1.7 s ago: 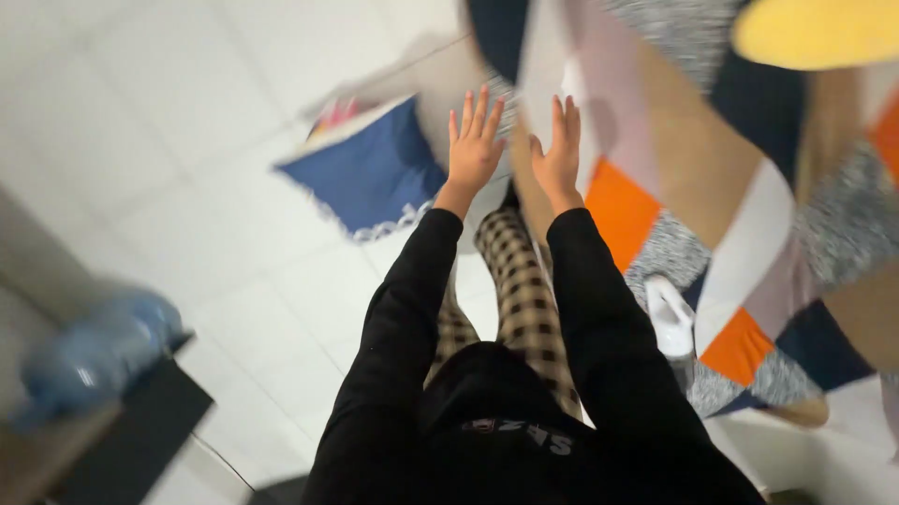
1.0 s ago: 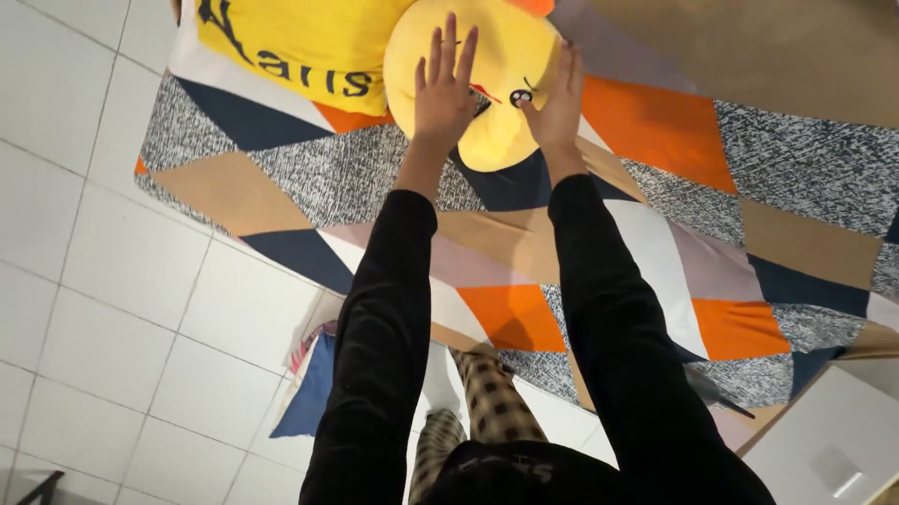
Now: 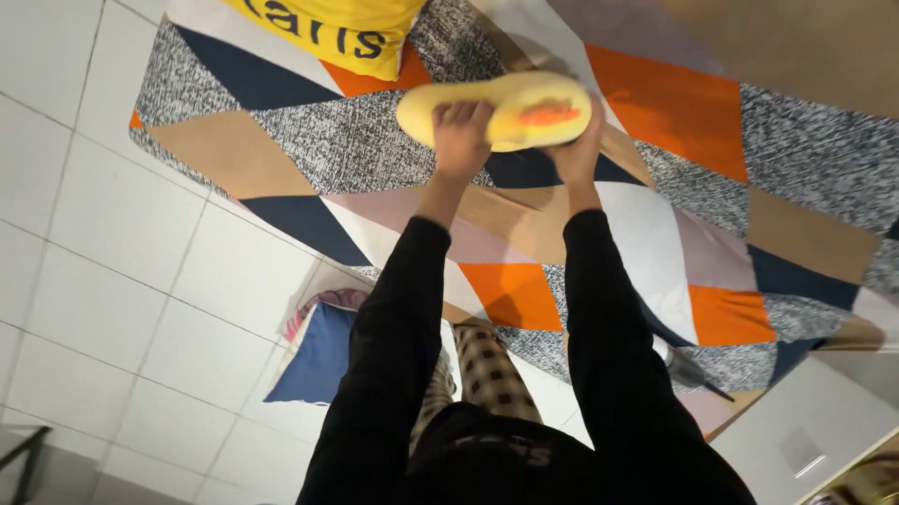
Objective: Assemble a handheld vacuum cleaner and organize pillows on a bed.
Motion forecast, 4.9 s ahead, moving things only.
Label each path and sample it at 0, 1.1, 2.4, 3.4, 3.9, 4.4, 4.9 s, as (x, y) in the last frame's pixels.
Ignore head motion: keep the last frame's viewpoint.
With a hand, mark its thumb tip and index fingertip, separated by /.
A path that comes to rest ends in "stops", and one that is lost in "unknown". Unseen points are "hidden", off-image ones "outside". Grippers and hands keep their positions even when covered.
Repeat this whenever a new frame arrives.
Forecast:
yellow chick neck pillow: (494, 112) (302, 364) (288, 367) (260, 353) stops
yellow Paris pillow: (330, 28) (330, 28) (330, 28) (330, 28) (330, 28) (330, 28) outside
left hand: (476, 129)/(486, 110) (323, 380)/(284, 381) (314, 380)/(274, 390) (299, 348)/(263, 344) (271, 128)/(220, 87) outside (379, 2)/outside
right hand: (535, 133)/(581, 93) (324, 346)/(302, 325) (327, 349)/(294, 331) (301, 321)/(282, 293) (329, 77)/(334, 20) outside outside

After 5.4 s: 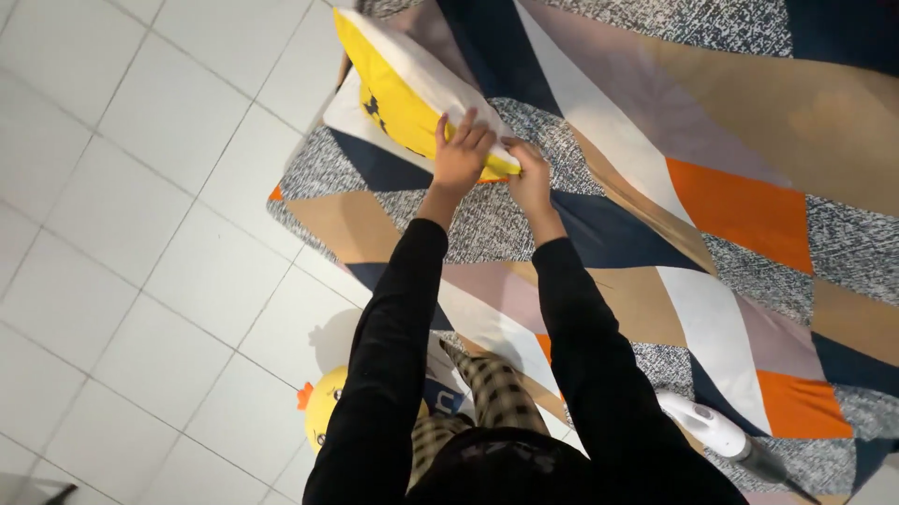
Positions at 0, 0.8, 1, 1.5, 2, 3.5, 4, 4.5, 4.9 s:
yellow chick neck pillow: (326, 407) (326, 407) (326, 407) (326, 407) (326, 407) (382, 341) (328, 403) hidden hidden
yellow Paris pillow: (414, 95) (353, 422) (368, 418) (381, 415) (355, 402) (334, 422) stops
blue London pillow: (441, 398) (441, 398) (441, 398) (441, 398) (441, 398) (441, 398) (441, 398) (375, 406) (394, 397)
pink pillow: hidden hidden (365, 409) (365, 409) (365, 409) (365, 409) (365, 409) (365, 409) (381, 418)
left hand: (481, 148)/(491, 136) (290, 458)/(286, 459) (319, 445)/(318, 447) (326, 443)/(329, 439) unknown
right hand: (513, 164)/(505, 150) (331, 410)/(312, 399) (355, 405)/(335, 390) (399, 400)/(383, 366) (347, 351)/(344, 333) (407, 329)/(406, 317) unknown

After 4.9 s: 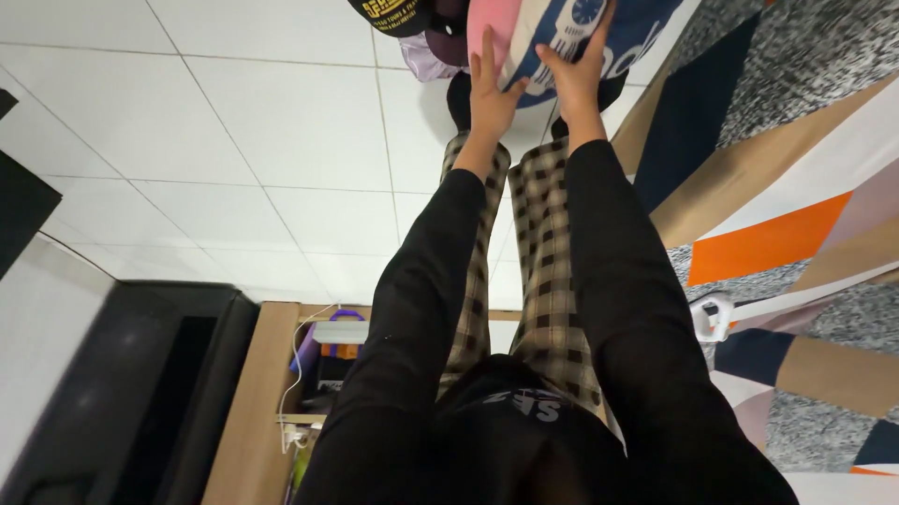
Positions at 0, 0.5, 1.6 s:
blue London pillow: (583, 39) (596, 5) outside
pink pillow: (489, 25) outside (731, 221)
left hand: (526, 82)/(485, 28) outside (783, 291)/(837, 282)
right hand: (540, 50)/outside outside (781, 290)/(787, 279)

